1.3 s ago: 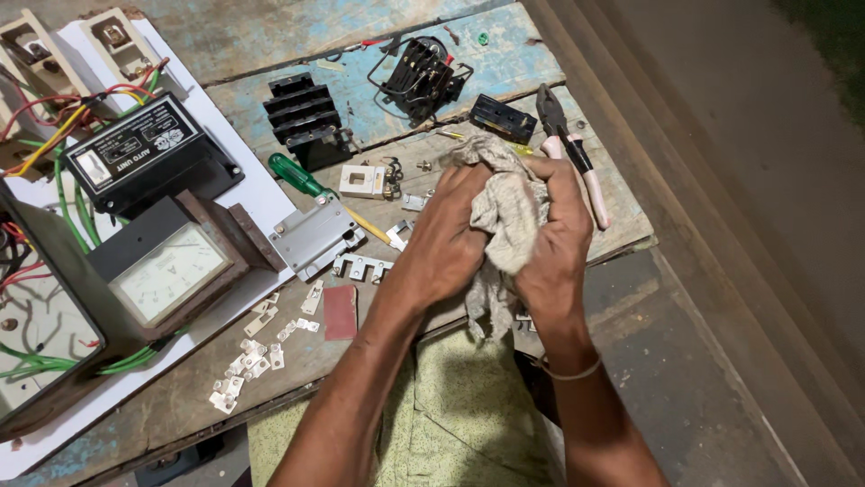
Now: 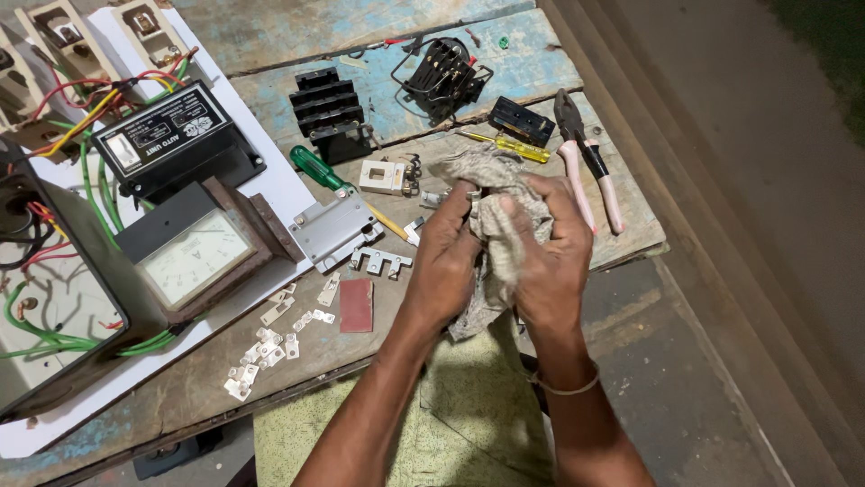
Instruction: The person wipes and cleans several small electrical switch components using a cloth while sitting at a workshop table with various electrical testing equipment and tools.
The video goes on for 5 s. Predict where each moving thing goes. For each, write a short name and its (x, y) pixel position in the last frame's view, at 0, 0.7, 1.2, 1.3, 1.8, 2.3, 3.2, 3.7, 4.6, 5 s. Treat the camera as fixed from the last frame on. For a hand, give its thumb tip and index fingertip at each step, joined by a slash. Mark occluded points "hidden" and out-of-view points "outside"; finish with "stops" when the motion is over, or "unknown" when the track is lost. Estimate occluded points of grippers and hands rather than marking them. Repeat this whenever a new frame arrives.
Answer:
grey-white wiping cloth: (497, 230) (557, 227) (480, 205) (480, 205) (448, 200) (448, 236) (437, 217) (445, 214) (439, 262) (483, 259)
small flat metal switch strip: hidden (455, 216) (438, 201) (439, 200) (436, 204) (433, 207) hidden hidden hidden hidden
left hand: (483, 216)/(507, 188) (423, 185)/(456, 200) (438, 204)/(465, 173) (434, 207)/(459, 171) (419, 211)/(435, 192) (410, 213)/(437, 187) (397, 192)/(428, 158) (397, 188)/(427, 149) (401, 218)/(429, 195) (397, 197)/(439, 190)
right hand: (498, 207)/(512, 178) (575, 208)/(563, 181) (466, 188)/(477, 171) (473, 195)/(485, 180) (454, 214)/(449, 192) (454, 233)/(446, 212) (437, 269)/(440, 222) (459, 262)/(444, 211) (428, 266)/(417, 224) (487, 240)/(479, 228)

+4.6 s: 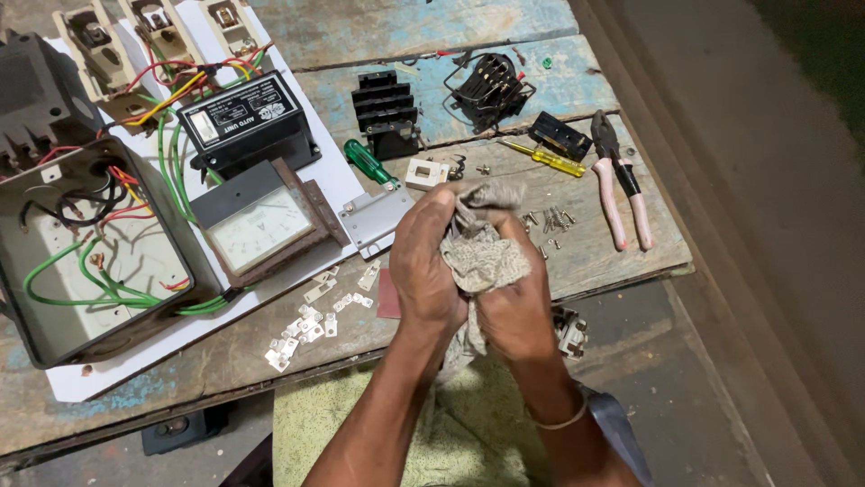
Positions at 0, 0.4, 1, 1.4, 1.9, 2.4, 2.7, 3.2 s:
grey-white wiping cloth: (480, 257) (520, 258) (634, 272) (586, 259) (571, 261) (559, 268) (538, 242) (502, 254)
black switch assembly with red button: (488, 89) (488, 89) (488, 89) (488, 89) (501, 84) (501, 82) (497, 140) (435, 167)
left hand: (450, 212)/(476, 194) (450, 192)/(488, 189) (540, 172)/(543, 154) (537, 172)/(532, 158) (497, 116)/(513, 67) (512, 105)/(504, 48) (503, 126)/(485, 98) (402, 177)/(433, 106)
right hand: (468, 261)/(463, 219) (526, 240)/(519, 229) (668, 242)/(665, 226) (620, 220)/(626, 190) (598, 238)/(579, 227) (598, 230)/(582, 218) (538, 208)/(553, 179) (528, 192)/(537, 178)

